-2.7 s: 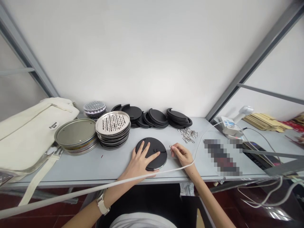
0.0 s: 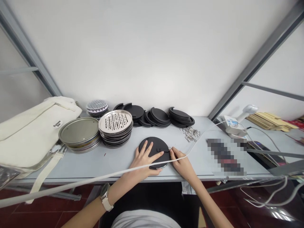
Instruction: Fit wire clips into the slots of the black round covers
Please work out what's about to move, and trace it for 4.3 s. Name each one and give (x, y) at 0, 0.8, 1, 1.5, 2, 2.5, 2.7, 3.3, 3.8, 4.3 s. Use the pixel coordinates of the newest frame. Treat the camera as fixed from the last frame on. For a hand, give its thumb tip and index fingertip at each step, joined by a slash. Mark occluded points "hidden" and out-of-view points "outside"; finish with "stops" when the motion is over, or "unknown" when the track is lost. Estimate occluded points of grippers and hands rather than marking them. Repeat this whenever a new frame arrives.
small metal wire clip: (169, 150) (171, 152) (171, 151) (173, 147) (173, 150) (171, 150) (171, 148) (165, 143) stops
left hand: (159, 170)/(162, 152) (159, 169)/(163, 152) (157, 164)/(160, 148) stops
right hand: (170, 150)/(171, 156) (170, 155)/(172, 160) (172, 155)/(174, 161) (175, 151)/(172, 152) (173, 150)/(176, 157) (173, 150)/(172, 151) (173, 147)/(171, 146) (168, 142)/(165, 142) (167, 143)/(164, 144) (167, 143)/(166, 145)

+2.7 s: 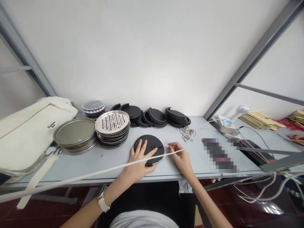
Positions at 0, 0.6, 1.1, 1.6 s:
small metal wire clip: (168, 148) (163, 143) stops
right hand: (170, 146)/(168, 146) (165, 142)/(162, 142) (164, 143)/(162, 144) (164, 143)/(164, 145)

